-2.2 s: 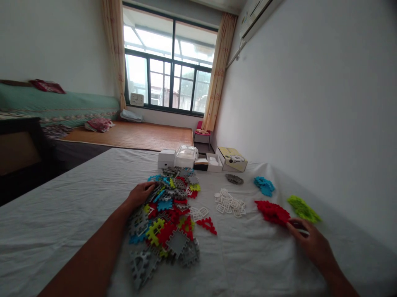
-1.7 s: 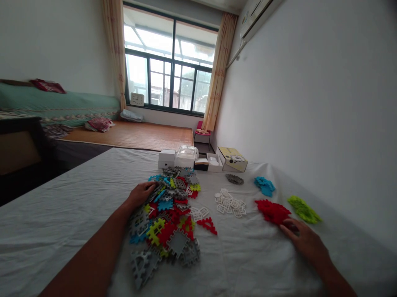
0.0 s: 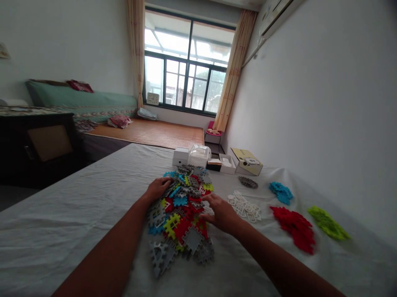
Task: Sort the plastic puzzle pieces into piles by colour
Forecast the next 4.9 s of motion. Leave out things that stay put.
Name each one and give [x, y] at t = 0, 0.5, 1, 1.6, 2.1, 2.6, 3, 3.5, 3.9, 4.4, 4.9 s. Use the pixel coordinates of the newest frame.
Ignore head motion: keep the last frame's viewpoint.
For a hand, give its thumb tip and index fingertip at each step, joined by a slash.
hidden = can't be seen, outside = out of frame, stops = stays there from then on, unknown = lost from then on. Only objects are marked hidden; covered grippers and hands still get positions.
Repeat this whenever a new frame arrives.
red square piece with white window: hidden [198, 205] [234, 206] [280, 208] hidden hidden hidden hidden hidden hidden hidden
white lattice piece: hidden hidden [218, 213] [218, 213] [218, 213] [236, 195] hidden hidden hidden hidden hidden
white lattice piece: hidden hidden hidden hidden hidden [211, 217] [213, 216] [234, 196] hidden hidden hidden
white lattice piece: hidden hidden hidden hidden hidden hidden hidden [210, 213] [211, 212] [232, 197] hidden
right hand: [202, 217]/[201, 203] [203, 205]/[200, 199] [240, 203]/[238, 200] [272, 205]/[268, 200] [219, 217]/[218, 210] [230, 196]/[228, 192] [214, 222]/[212, 214] [232, 194]/[230, 193] [211, 218]/[209, 212] [230, 197]/[228, 195] [214, 217]/[209, 210]

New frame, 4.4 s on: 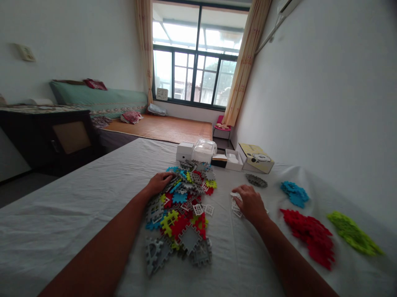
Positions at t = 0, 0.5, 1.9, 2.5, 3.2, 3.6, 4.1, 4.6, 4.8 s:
white lattice piece: [208, 210] [208, 210] [220, 209] hidden hidden hidden hidden hidden hidden
grey puzzle piece: hidden hidden hidden hidden [199, 207] [207, 202] [253, 175] hidden hidden
right hand: [233, 196]/[232, 193] [214, 216]/[209, 209] [219, 211]/[218, 209] [199, 216]/[194, 208] [207, 210]/[203, 202] [208, 211]/[206, 208] [250, 176]/[251, 177] [210, 179]/[209, 172] [207, 182]/[207, 173]

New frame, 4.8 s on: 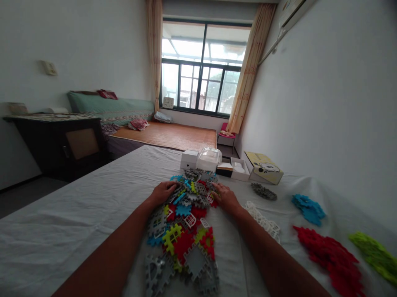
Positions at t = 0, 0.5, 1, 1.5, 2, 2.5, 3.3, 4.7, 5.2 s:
grey puzzle piece: [211, 189] [212, 191] [242, 180] hidden hidden hidden hidden hidden hidden
grey puzzle piece: hidden hidden hidden hidden [203, 202] [246, 183] [248, 185] hidden hidden
lime green puzzle piece: hidden hidden [217, 198] [217, 198] [217, 198] [217, 198] [217, 198] [215, 196] [285, 200]
right hand: [213, 193]/[212, 183] [211, 194]/[212, 185] [245, 180]/[243, 180] [237, 187]/[235, 184] [210, 208]/[206, 206] [252, 180]/[250, 179] [254, 192]/[247, 188] [220, 200]/[217, 198] [296, 198]/[294, 196]

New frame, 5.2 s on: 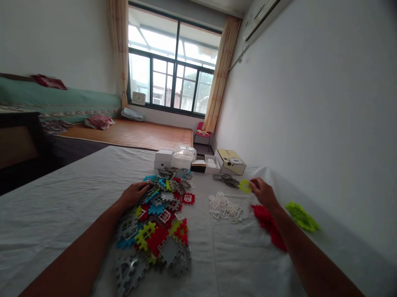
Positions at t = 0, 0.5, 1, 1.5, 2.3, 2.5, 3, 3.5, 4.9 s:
red square piece with white window: [188, 198] [188, 198] [188, 198] [184, 198] [280, 216] hidden hidden hidden hidden
grey puzzle piece: hidden hidden hidden hidden hidden hidden [174, 206] [192, 200] hidden
right hand: [252, 183]/[251, 183] [321, 212]/[317, 215] [206, 200]/[203, 195] [190, 203]/[183, 192] [271, 210]/[273, 209] [239, 209]/[238, 204] [175, 215]/[173, 202] [197, 199]/[195, 203] [190, 192]/[187, 190]

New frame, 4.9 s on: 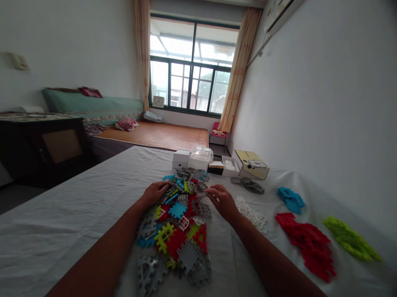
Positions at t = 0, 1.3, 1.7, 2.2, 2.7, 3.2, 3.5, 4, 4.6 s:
grey square puzzle piece: [204, 210] [208, 208] [255, 185] hidden hidden hidden hidden hidden hidden
grey puzzle piece: hidden hidden hidden hidden [205, 198] [251, 181] hidden hidden hidden
grey puzzle piece: hidden hidden hidden hidden hidden hidden hidden [201, 188] [238, 181]
right hand: [209, 194]/[205, 192] [212, 219]/[206, 205] [249, 186]/[251, 182] [221, 194]/[219, 189] [210, 204]/[209, 195] [248, 182]/[250, 178] [228, 190]/[226, 186] [205, 193]/[201, 191] [239, 181]/[238, 179]

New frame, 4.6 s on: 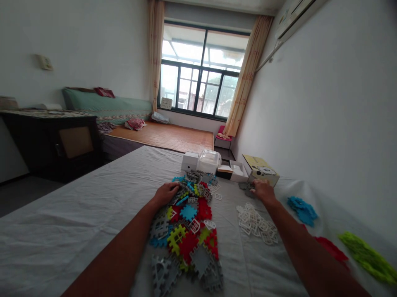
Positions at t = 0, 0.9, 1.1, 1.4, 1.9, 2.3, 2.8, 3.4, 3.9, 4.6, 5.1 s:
white lattice piece: hidden [218, 196] [218, 196] [218, 196] [216, 200] [220, 205] [224, 215] [226, 215] [250, 204] hidden hidden
right hand: [248, 187]/[248, 184] [263, 185]/[267, 184] [265, 187]/[269, 188] [224, 187]/[223, 183] [217, 208]/[213, 201] [220, 207]/[218, 201] [231, 203]/[230, 204] [223, 220]/[223, 216] [248, 201]/[243, 199] [225, 211]/[222, 211] [231, 206]/[227, 198]

